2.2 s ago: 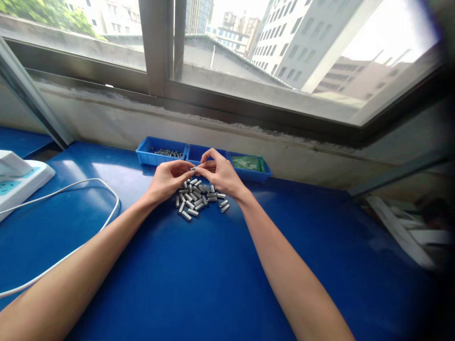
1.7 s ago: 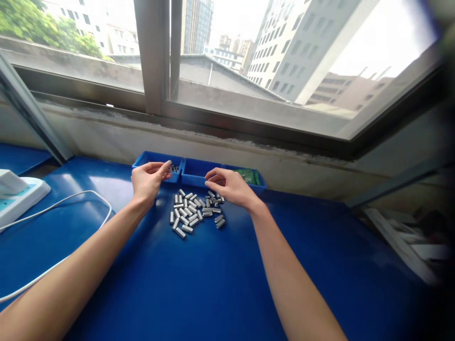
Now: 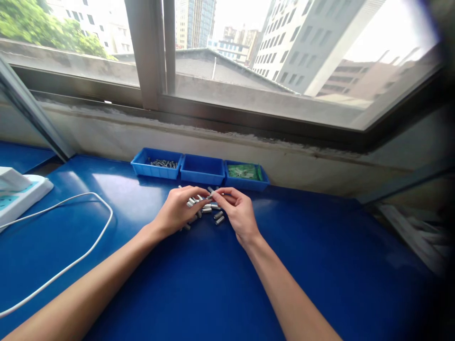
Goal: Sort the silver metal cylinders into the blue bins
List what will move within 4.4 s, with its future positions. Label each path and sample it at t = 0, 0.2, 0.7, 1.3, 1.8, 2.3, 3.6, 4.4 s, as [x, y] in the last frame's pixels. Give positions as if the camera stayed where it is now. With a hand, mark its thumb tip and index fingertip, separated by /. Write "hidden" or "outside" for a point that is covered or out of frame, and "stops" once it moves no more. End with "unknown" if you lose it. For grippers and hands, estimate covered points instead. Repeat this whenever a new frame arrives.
small silver cylinder: [210, 196] [190, 173] hidden hidden hidden hidden hidden hidden
left hand: [211, 201]/[211, 197] [195, 177]/[192, 174] [186, 170]/[186, 168] [202, 204]/[209, 198] [200, 198]/[206, 194] [199, 198]/[204, 196] [197, 178]/[197, 185] [180, 163]/[188, 172]
right hand: [212, 193]/[214, 192] [215, 194]/[215, 188] [215, 200]/[210, 197] [212, 199]/[209, 195] [215, 195]/[214, 191] [209, 201]/[205, 198] [212, 186]/[209, 187] [208, 193]/[203, 190]

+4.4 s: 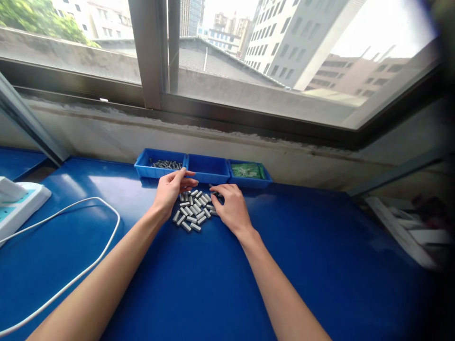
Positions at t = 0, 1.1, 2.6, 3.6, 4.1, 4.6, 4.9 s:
left hand: [188, 166]/[195, 174] [203, 178]/[207, 180] [183, 165]/[177, 155] [199, 180]/[202, 178] [202, 183]/[205, 181] stops
right hand: [214, 194]/[209, 191] [215, 188]/[217, 184] [217, 194]/[216, 198] [221, 194]/[214, 188] [214, 194]/[208, 193] stops

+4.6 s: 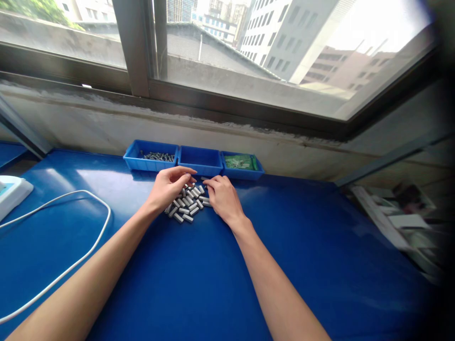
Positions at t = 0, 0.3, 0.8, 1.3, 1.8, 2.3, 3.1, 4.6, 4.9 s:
small silver cylinder: hidden hidden hidden hidden [208, 180] [206, 184] [164, 156] hidden hidden
pile of silver metal cylinders: [188, 201] [188, 201] [188, 201] [188, 201] [188, 201] [188, 201] [188, 201] [185, 196] [185, 192]
left hand: [194, 174]/[198, 173] [195, 173]/[198, 172] [194, 174]/[197, 172] [194, 173]/[197, 172] [196, 177]/[200, 174] [209, 191]/[209, 180] [162, 150]/[160, 148] [172, 173]/[173, 180] [178, 211]/[182, 182]
right hand: [210, 185]/[202, 183] [213, 188]/[200, 183] [208, 188]/[201, 186] [212, 179]/[209, 177] [207, 181]/[209, 177] [207, 178]/[210, 183] [217, 173]/[210, 182] [185, 206]/[187, 191] [194, 195]/[196, 183]

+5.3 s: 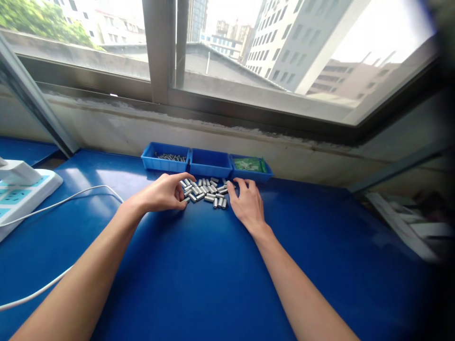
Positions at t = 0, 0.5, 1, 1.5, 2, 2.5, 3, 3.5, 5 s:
silver metal cylinder: hidden hidden [208, 181] [217, 165] [204, 160] stops
pile of silver metal cylinders: [205, 191] [218, 189] stops
left hand: [184, 204]/[197, 182] [202, 183]/[204, 174] [212, 187]/[207, 175] [218, 217]/[217, 207] [206, 207]/[210, 208] [209, 207]/[212, 204] [212, 201]/[207, 205] [210, 203]/[207, 209] [212, 191]/[211, 182]
right hand: [230, 182]/[233, 179] [225, 185]/[224, 176] [211, 181]/[208, 179] [222, 159]/[223, 157] [230, 174]/[226, 174] [229, 176]/[226, 177] [231, 175]/[229, 176] [236, 175]/[230, 177] [217, 189]/[214, 186]

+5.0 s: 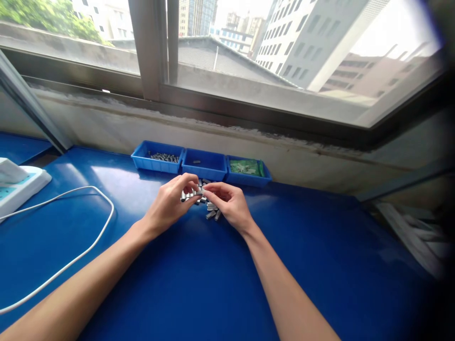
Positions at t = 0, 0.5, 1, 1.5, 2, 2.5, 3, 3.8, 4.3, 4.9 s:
silver metal cylinder: [201, 190] [208, 178] [213, 167] [213, 167] [213, 167] [213, 167] hidden hidden hidden hidden
silver metal cylinder: hidden hidden hidden hidden [192, 195] [200, 186] [221, 168] hidden hidden hidden
silver metal cylinder: hidden hidden hidden hidden hidden hidden hidden hidden [198, 183] [217, 168]
left hand: [200, 195]/[199, 186] [214, 226]/[222, 215] [204, 211]/[214, 215] [205, 191]/[204, 173] [198, 184]/[188, 164] [200, 185]/[196, 166] [207, 211]/[207, 211] [196, 184]/[196, 189] [197, 182]/[197, 191] [186, 204]/[182, 199]
right hand: [204, 194]/[203, 190] [218, 161]/[222, 152] [225, 177]/[227, 170] [217, 182]/[216, 176] [190, 202]/[201, 201] [202, 188]/[204, 186] [221, 170]/[223, 169] [215, 181]/[212, 178] [203, 183]/[202, 181] [219, 169]/[221, 167]

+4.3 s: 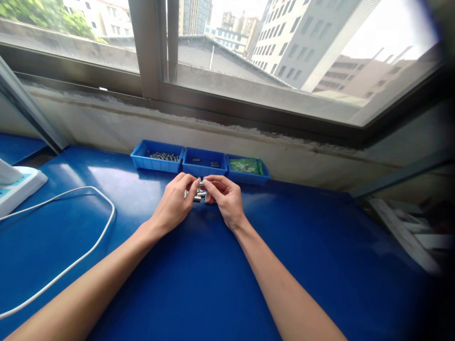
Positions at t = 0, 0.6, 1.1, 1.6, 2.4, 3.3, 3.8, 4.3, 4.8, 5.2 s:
silver metal cylinder: [200, 182] [218, 166] hidden hidden hidden hidden hidden hidden hidden hidden
left hand: [199, 181]/[199, 189] [188, 203]/[183, 198] [185, 205]/[187, 205] [187, 201]/[194, 197] [202, 180]/[195, 183] [176, 196]/[182, 187] [180, 199]/[185, 192] [183, 197]/[183, 196] [190, 183]/[189, 175] [193, 173]/[184, 181]
right hand: [205, 181]/[204, 180] [220, 167]/[221, 165] [219, 176]/[215, 173] [218, 177]/[215, 174] [195, 191]/[197, 183] [201, 177]/[199, 173] [202, 180]/[199, 177] [203, 180]/[200, 178] [204, 180]/[200, 178] [199, 185]/[197, 180]

